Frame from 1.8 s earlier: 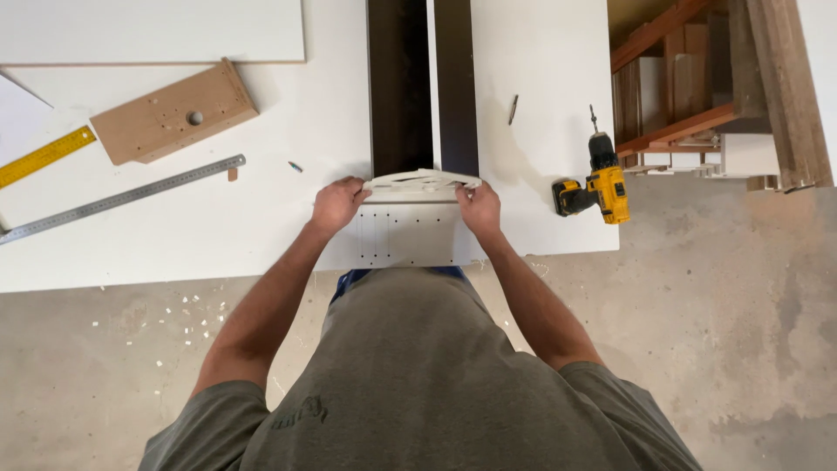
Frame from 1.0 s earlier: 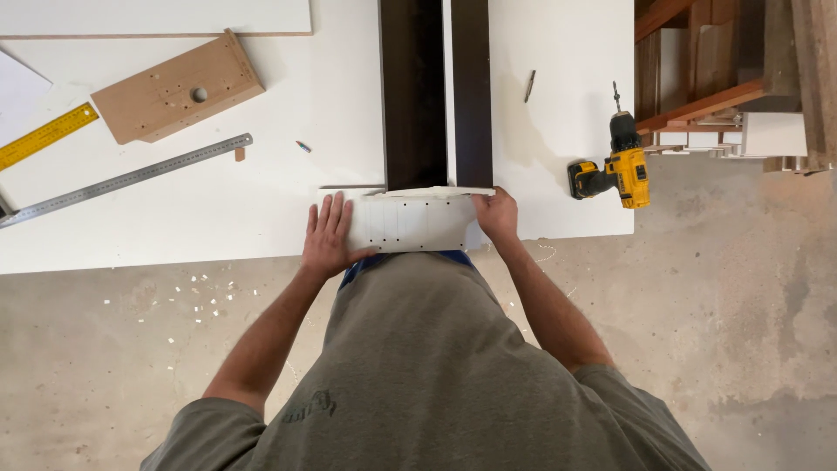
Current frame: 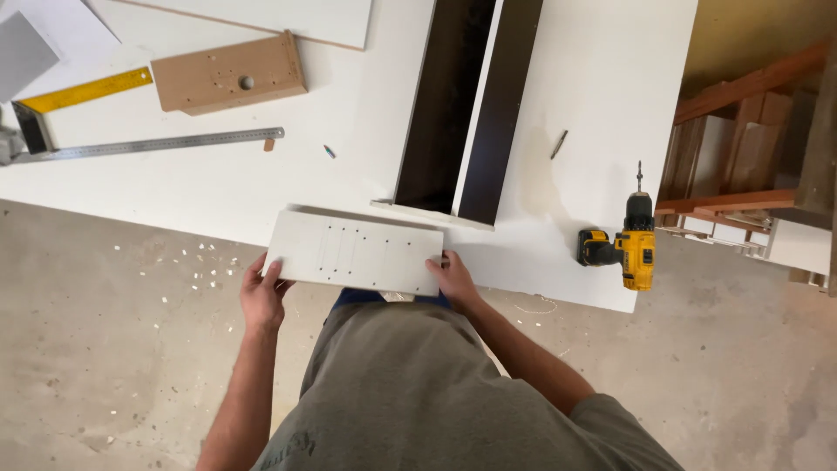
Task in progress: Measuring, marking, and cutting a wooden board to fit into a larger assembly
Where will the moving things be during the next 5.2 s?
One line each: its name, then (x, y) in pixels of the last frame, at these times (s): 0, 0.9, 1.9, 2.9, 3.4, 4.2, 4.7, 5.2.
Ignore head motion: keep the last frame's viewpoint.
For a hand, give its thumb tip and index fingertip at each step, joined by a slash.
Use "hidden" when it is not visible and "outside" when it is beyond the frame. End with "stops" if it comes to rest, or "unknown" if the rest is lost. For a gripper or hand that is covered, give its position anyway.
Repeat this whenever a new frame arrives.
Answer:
white board with drilled holes: (356, 254) (275, 16) outside outside outside (275, 176) (393, 259) (403, 245)
left hand: (273, 262)/(265, 255) outside outside outside outside (209, 121)/(208, 118) (332, 252)/(317, 238) (349, 232)/(326, 212)
right hand: (424, 258)/(437, 255) (294, 121)/(331, 98) (341, 55)/(356, 34) (344, 47)/(351, 33) (342, 43)/(351, 33) (369, 213)/(375, 200) (470, 258)/(472, 255) (463, 246)/(484, 247)

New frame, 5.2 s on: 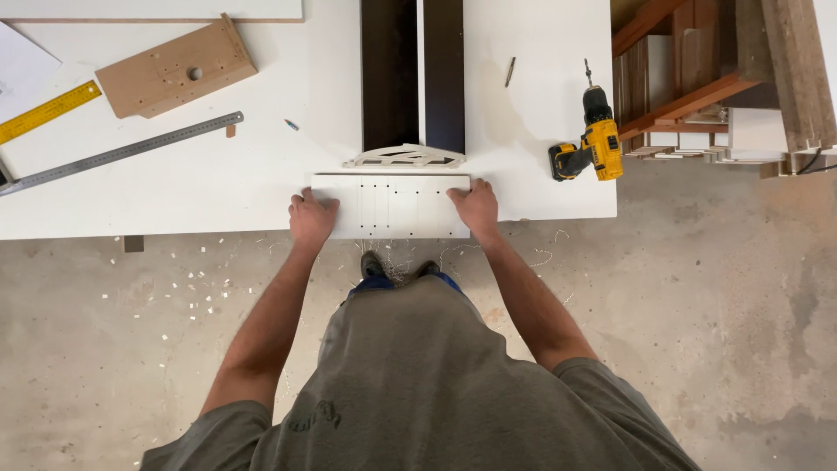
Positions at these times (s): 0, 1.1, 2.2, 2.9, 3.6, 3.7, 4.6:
white board with drilled holes: (391, 207) (390, 210) (375, 192) stops
dark shelf assembly with white plastic ends: (412, 63) (419, 78) (420, 91) (417, 94) (420, 92) (422, 93) (414, 128)
left hand: (335, 205)/(308, 192) (375, 239)/(347, 181) (358, 201)/(357, 192) (354, 208)/(355, 201) (359, 206)/(357, 199) (359, 208)/(356, 200) (355, 213)/(354, 204)

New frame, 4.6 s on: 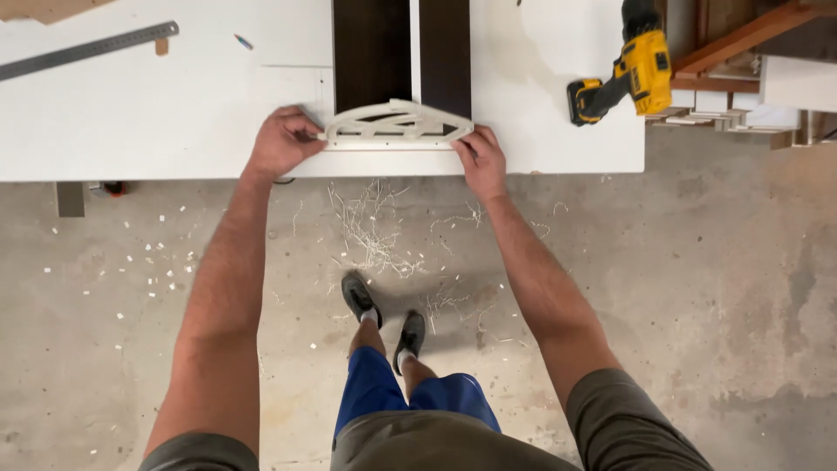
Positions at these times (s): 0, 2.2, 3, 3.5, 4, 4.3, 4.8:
dark shelf assembly with white plastic ends: (402, 46) hidden hidden hidden (394, 122) (399, 107) (400, 66)

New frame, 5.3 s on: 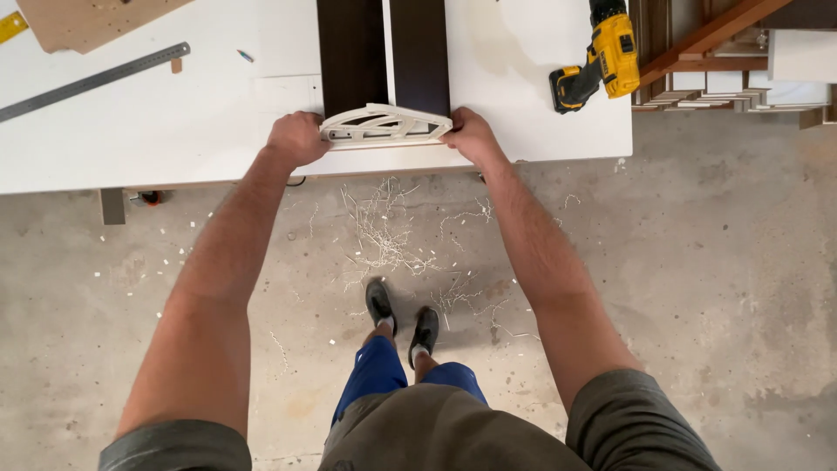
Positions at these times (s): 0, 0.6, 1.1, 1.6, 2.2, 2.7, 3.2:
white board with drilled holes: (340, 118) (340, 118) (340, 118) (340, 118) (332, 113) (335, 121) (338, 136)
dark shelf assembly with white plastic ends: (383, 55) (376, 9) outside outside outside (378, 4) (381, 21)
left hand: (327, 143)/(319, 130) (325, 137)/(327, 127) (344, 138)/(333, 129) (343, 137)/(326, 123) (305, 137)/(256, 129) (313, 142)/(258, 135) (316, 164)/(260, 157)
right hand: (439, 138)/(446, 124) (411, 126)/(441, 121) (408, 122)/(448, 116) (423, 143)/(448, 129) (411, 125)/(449, 121) (414, 130)/(456, 122) (415, 153)/(460, 146)

